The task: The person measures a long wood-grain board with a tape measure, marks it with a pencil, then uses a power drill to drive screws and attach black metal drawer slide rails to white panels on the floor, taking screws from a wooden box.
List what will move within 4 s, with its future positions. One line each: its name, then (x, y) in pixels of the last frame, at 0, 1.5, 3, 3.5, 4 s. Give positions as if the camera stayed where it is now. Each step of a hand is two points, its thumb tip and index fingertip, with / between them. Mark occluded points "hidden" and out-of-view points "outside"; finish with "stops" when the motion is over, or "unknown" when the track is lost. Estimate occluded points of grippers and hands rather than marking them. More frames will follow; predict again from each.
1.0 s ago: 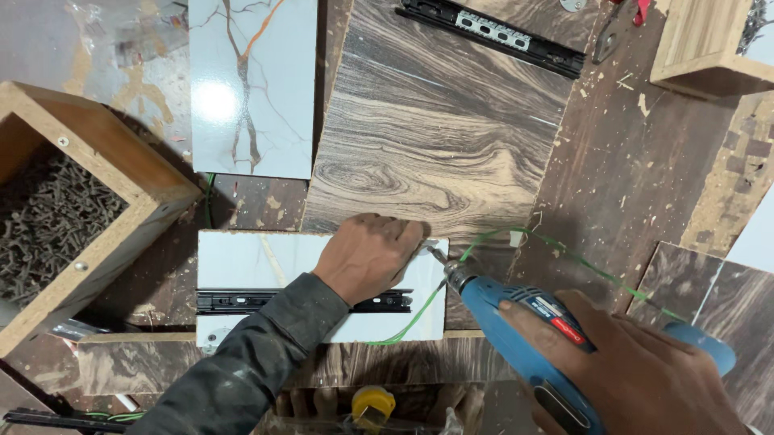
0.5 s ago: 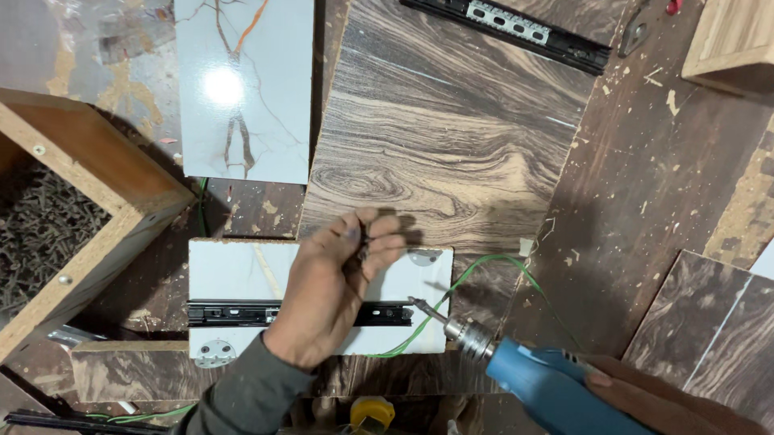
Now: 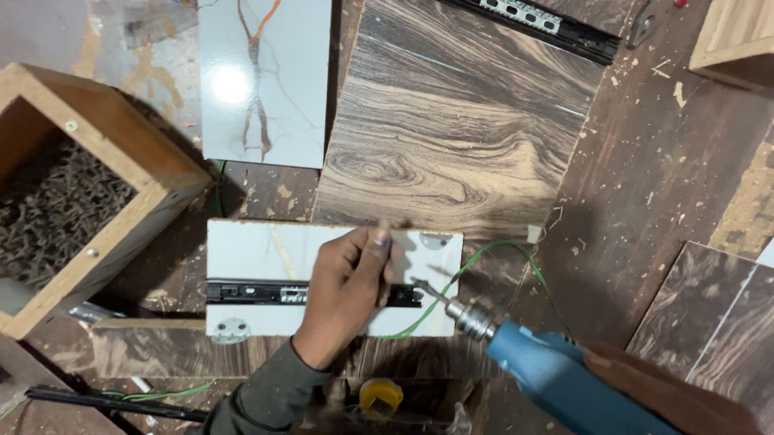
blue power drill: (554, 375) (568, 350) (497, 298) (489, 294) (517, 294)
left hand: (384, 235)/(400, 258) (430, 262)/(445, 252) (412, 241)/(421, 227) (418, 246)/(423, 224) (417, 246)/(419, 225)
right hand: (627, 423)/(591, 358) (588, 399)/(602, 334) (511, 368)/(502, 261) (524, 391)/(471, 267) (552, 368)/(532, 283)

